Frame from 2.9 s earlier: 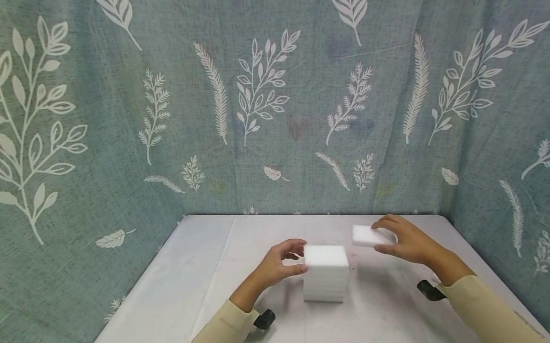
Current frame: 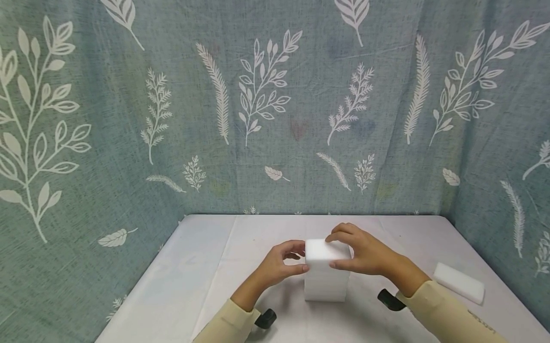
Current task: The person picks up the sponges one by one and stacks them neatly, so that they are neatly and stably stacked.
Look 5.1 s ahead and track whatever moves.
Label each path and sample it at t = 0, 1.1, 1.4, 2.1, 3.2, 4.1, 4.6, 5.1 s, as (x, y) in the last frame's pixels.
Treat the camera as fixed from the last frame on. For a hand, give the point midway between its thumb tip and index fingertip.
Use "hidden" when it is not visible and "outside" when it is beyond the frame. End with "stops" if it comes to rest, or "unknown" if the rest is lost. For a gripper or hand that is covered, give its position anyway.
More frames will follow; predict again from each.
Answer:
right hand: (317, 253) (322, 252) (331, 251) (357, 252) (406, 277) (433, 287) (446, 284) (442, 280)

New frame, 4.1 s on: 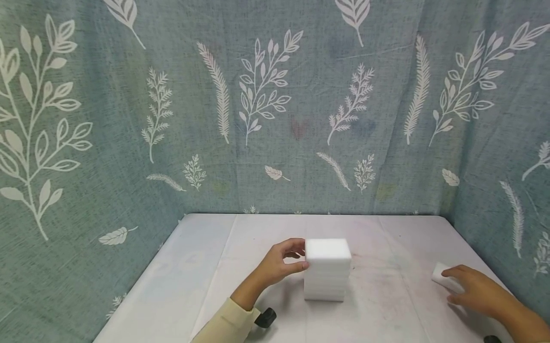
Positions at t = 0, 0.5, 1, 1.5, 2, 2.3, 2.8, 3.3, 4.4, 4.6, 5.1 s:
white rectangular sponge: (455, 281) (456, 282) (452, 279) (430, 264) (415, 253) (406, 246) (392, 237) (379, 229) (347, 242) (342, 243) (334, 244)
right hand: (432, 287) (445, 284) (441, 280) (417, 265) (401, 255) (392, 249) (379, 240) (367, 233) (336, 243) (332, 245) (324, 246)

